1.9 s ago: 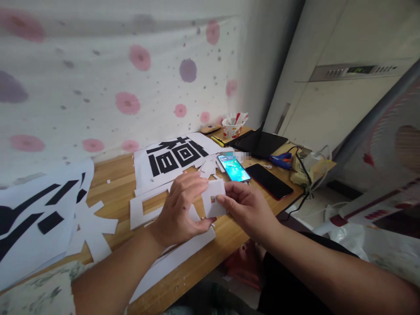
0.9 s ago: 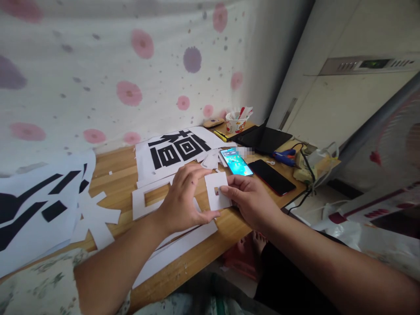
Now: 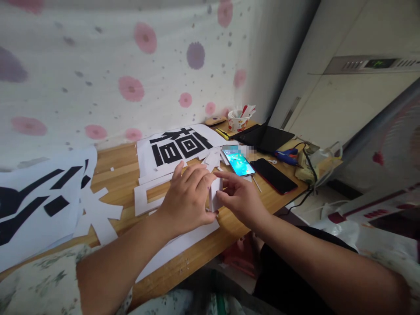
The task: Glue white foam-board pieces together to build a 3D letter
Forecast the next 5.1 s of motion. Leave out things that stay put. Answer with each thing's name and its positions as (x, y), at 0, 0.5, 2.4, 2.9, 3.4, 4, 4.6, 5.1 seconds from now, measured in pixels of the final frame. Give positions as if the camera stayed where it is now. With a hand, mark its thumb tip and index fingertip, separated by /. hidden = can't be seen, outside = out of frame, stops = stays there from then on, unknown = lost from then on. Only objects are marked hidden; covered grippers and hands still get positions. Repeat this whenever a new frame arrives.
small white foam-board square with a hole: (215, 194) (221, 197) (214, 201) (217, 204) (217, 207) (218, 210) (222, 206) (221, 206)
left hand: (214, 206)/(216, 179) (231, 226)/(227, 172) (219, 216)/(214, 184) (222, 221)/(220, 183) (221, 220)/(227, 182) (226, 224)/(228, 184) (230, 224)/(230, 180) (228, 222)/(230, 181)
right hand: (217, 194)/(212, 174) (219, 194)/(211, 176) (207, 205)/(204, 201) (210, 200)/(209, 201) (210, 202)/(208, 203) (212, 204)/(207, 202) (217, 205)/(209, 196) (215, 201)/(209, 199)

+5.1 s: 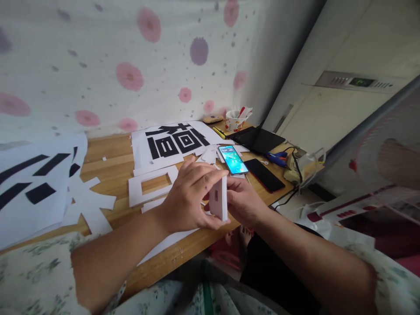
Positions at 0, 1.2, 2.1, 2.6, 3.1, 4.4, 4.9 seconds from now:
small white foam-board square with a hole: (219, 198) (217, 186) (214, 188) (214, 186) (218, 187) (219, 196) (220, 199)
black utility knife: hidden hidden hidden hidden hidden (265, 199) (231, 192)
left hand: (225, 213)/(230, 175) (215, 186)/(221, 170) (212, 183)/(212, 181) (210, 178)/(203, 178) (213, 177)/(205, 174) (217, 190)/(212, 188) (219, 191)/(215, 187)
right hand: (214, 194)/(208, 191) (216, 187)/(211, 183) (218, 189)/(216, 190) (221, 183)/(215, 182) (224, 186)/(219, 179) (254, 189)/(241, 192) (230, 204)/(228, 203)

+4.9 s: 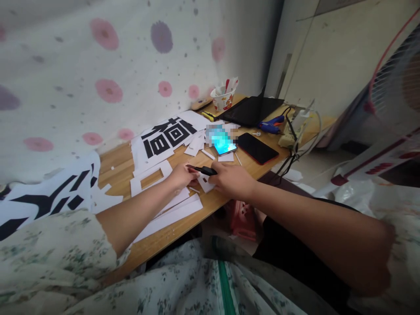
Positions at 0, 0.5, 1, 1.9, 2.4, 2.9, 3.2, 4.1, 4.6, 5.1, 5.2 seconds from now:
black utility knife: (213, 172) (210, 175) (210, 176) (214, 169) (213, 171) (212, 172) (212, 173) (217, 161) (261, 132) (243, 143) (240, 145)
left hand: (204, 174)/(198, 172) (199, 178)/(196, 177) (197, 178)/(192, 178) (197, 184)/(195, 179) (197, 183)/(196, 180) (196, 184)/(197, 180) (195, 184)/(197, 180) (203, 183)/(195, 179) (202, 183)/(207, 182) (208, 206)/(209, 184) (209, 209)/(209, 184)
right hand: (212, 184)/(213, 183) (210, 181)/(216, 185) (211, 180)/(215, 182) (211, 185)/(217, 181) (213, 182)/(217, 183) (212, 184)/(217, 185) (213, 183)/(218, 185) (215, 175)/(217, 175) (241, 140)/(243, 126) (227, 146)/(219, 154) (220, 148)/(217, 157)

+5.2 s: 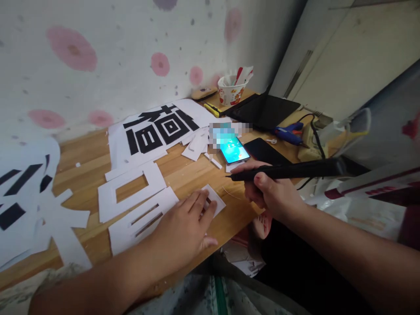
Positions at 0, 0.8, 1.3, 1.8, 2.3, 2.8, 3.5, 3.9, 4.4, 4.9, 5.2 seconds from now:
black utility knife: (285, 171) (258, 198) (255, 203) (253, 205) (251, 207) (253, 208) (256, 218) (263, 233) (284, 261) (290, 282) (308, 289)
left hand: (215, 241)/(214, 204) (218, 252)/(215, 204) (219, 251)/(214, 204) (218, 252)/(214, 205) (217, 252)/(213, 206) (217, 253)/(213, 206) (216, 256)/(212, 207) (214, 258)/(211, 207) (212, 253)/(213, 207) (212, 255)/(212, 208) (215, 251)/(213, 208)
right hand: (255, 171)/(236, 175) (232, 193)/(220, 181) (228, 199)/(217, 188) (227, 206)/(218, 190) (227, 201)/(219, 192) (228, 201)/(220, 192) (234, 210)/(223, 200) (239, 220)/(228, 210) (253, 238)/(242, 228) (260, 254)/(249, 244) (264, 252)/(257, 242)

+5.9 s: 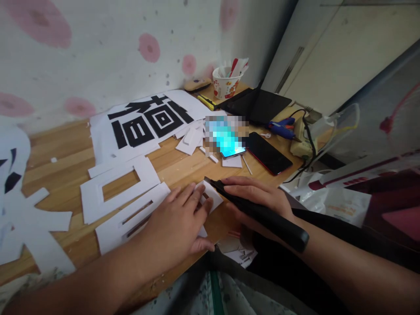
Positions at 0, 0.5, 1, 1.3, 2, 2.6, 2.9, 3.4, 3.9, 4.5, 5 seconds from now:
small white foam-board square with a hole: (207, 196) (208, 196) (206, 198) (207, 197) (207, 198) (207, 198) (205, 197) (206, 196) (198, 180) (182, 182) (187, 185)
black utility knife: (257, 213) (249, 209) (254, 218) (268, 236) (293, 272) (241, 199) (228, 182) (266, 205) stops
left hand: (214, 249)/(209, 202) (213, 249)/(210, 201) (213, 246)/(210, 201) (212, 246)/(210, 201) (212, 246)/(210, 202) (217, 238)/(212, 204) (216, 243)/(211, 204) (207, 265)/(208, 200) (190, 190)/(184, 176) (191, 198)/(193, 190) (194, 199)/(193, 196)
right hand: (233, 206)/(224, 193) (228, 202)/(219, 192) (233, 210)/(223, 200) (242, 223)/(233, 212) (262, 246)/(253, 238) (236, 199)/(225, 196) (224, 188)/(217, 190) (213, 190)/(206, 178) (203, 185)/(200, 155) (201, 178)/(209, 170) (205, 169)/(194, 152)

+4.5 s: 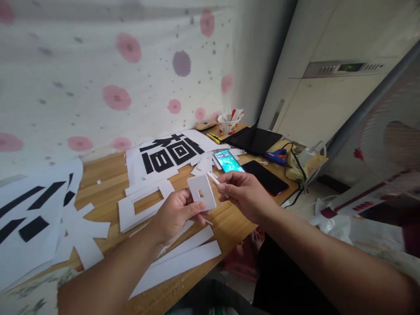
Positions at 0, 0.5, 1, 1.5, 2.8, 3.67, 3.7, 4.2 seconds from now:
small white foam-board square with a hole: (201, 193) (205, 196) (206, 194) (210, 196) (208, 193) (199, 197) (200, 197) (198, 202)
left hand: (209, 203)/(208, 200) (210, 205)/(209, 206) (211, 205)/(208, 200) (208, 208)/(203, 210) (215, 217)/(199, 192) (201, 205)/(194, 192) (201, 205)/(194, 192) (207, 210)/(201, 189)
right hand: (216, 187)/(220, 185) (217, 184)/(209, 173) (217, 194)/(210, 183) (217, 194)/(214, 184) (215, 184)/(218, 184) (208, 196)/(208, 190) (209, 195)/(209, 192) (210, 198)/(215, 205)

